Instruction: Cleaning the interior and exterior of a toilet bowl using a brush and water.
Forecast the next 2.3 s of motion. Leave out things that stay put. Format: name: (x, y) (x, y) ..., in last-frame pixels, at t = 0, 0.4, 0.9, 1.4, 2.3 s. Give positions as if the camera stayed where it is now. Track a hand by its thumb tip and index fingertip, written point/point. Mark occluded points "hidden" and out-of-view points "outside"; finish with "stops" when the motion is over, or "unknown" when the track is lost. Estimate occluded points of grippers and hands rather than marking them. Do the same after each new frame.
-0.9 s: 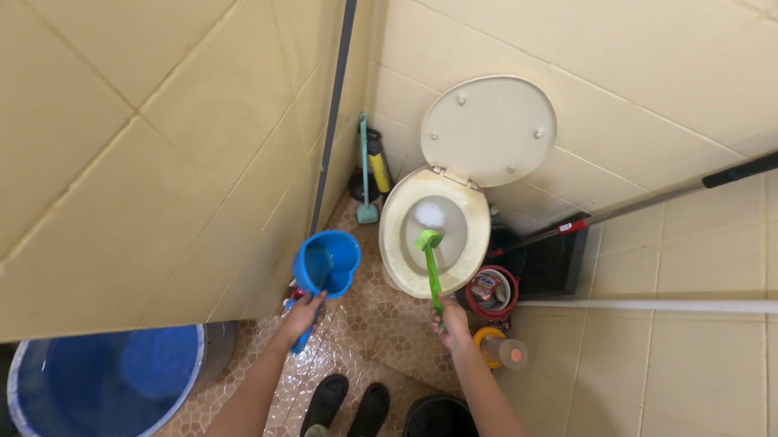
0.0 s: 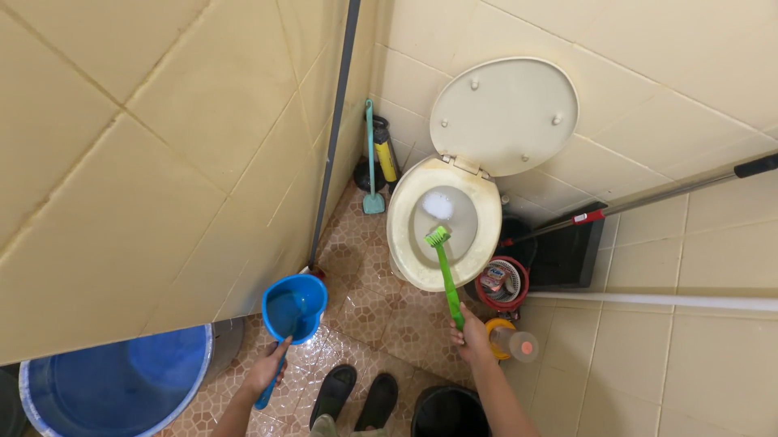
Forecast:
blue plastic water dipper: (293, 313) (265, 354) (199, 371) (184, 365) (126, 400)
green toilet brush: (446, 274) (449, 277) (426, 278) (355, 310) (327, 336)
left hand: (289, 339)/(289, 351) (257, 384)/(258, 396) (211, 398)/(218, 413) (194, 395)/(202, 407) (174, 402)/(160, 418)
right hand: (460, 304)/(455, 311) (460, 304)/(454, 311) (426, 309)/(421, 315) (354, 345)/(351, 352) (333, 368)/(330, 368)

